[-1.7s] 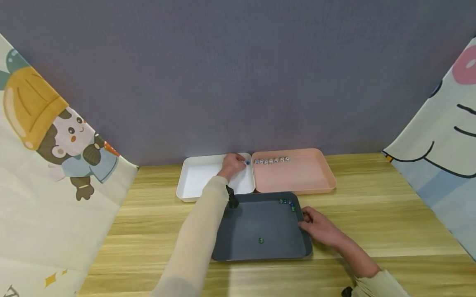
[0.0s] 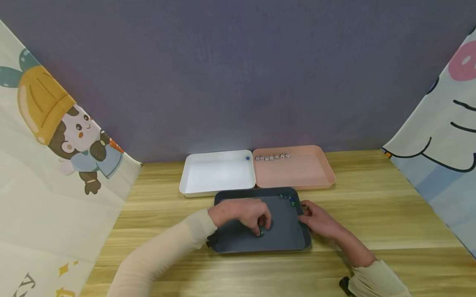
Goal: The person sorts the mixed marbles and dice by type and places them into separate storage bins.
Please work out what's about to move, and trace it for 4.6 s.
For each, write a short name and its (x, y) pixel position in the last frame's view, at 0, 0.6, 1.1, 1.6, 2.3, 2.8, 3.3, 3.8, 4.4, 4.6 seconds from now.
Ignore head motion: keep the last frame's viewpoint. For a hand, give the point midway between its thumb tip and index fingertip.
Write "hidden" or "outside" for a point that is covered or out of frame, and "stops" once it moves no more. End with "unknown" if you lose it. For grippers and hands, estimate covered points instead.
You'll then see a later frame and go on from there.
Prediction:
green glass marble: (262, 233) (262, 231) (263, 222) (267, 205) (256, 185) (244, 164) (238, 152) (244, 155) stops
left hand: (265, 236) (265, 236) (268, 227) (271, 209) (259, 188) (247, 166) (241, 151) (247, 155) stops

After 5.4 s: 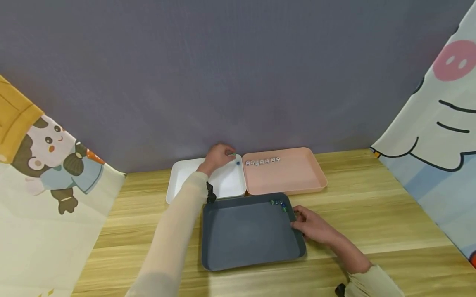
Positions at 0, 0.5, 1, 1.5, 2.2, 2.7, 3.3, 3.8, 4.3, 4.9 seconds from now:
left hand: (237, 155) (237, 160) (236, 163) (230, 168) (226, 200) (235, 200) (264, 206) (271, 207) (274, 211) (273, 212)

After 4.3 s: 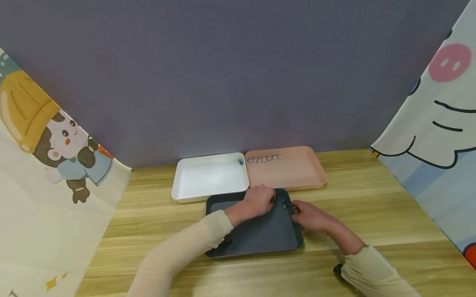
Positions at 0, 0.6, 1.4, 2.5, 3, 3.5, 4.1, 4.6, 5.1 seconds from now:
green glass marble: (273, 201) (270, 202) (271, 199) (242, 181) (235, 182) (232, 178) (233, 157) (236, 155) (238, 158)
left hand: (276, 205) (274, 207) (275, 202) (247, 184) (240, 184) (236, 180) (237, 159) (240, 154) (243, 158)

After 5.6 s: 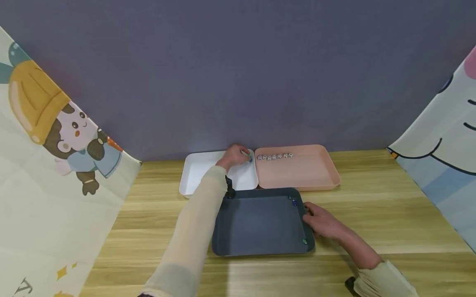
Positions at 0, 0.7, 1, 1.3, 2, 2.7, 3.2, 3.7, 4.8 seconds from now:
green glass marble: (248, 157) (225, 159) (213, 160) stops
green glass marble: (304, 242) (304, 242) (304, 242) (304, 242) (304, 242) (304, 242) (307, 247) (306, 223) (255, 186)
left hand: (252, 157) (261, 155) (283, 167) (293, 186) (305, 242) (309, 251) (308, 247) (301, 218) (254, 183)

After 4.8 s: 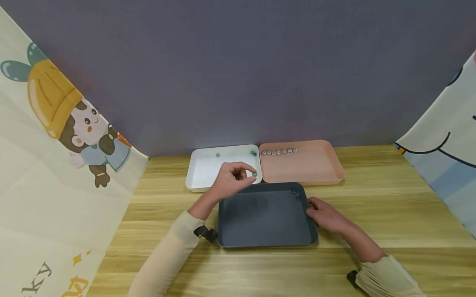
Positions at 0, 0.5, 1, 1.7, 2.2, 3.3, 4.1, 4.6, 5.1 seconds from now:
green glass marble: (254, 174) (248, 158) (247, 148) (252, 148) (255, 151) hidden (256, 154) stops
left hand: (257, 177) (250, 160) (250, 148) (255, 147) (256, 152) (262, 155) (301, 189) (301, 198) (301, 201)

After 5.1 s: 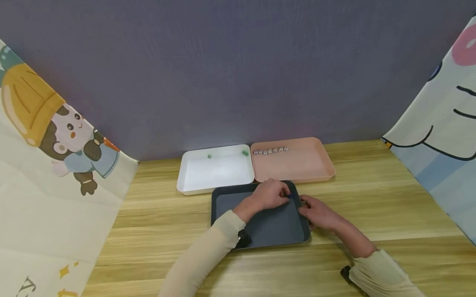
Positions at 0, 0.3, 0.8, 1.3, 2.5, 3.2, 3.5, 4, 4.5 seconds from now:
dark blue glass marble: (289, 196) (290, 197) (290, 199) (290, 195) (254, 191) (240, 167) (240, 153) (239, 148) (240, 146)
left hand: (293, 199) (294, 200) (297, 203) (295, 199) (258, 195) (243, 170) (243, 155) (243, 151) (243, 148)

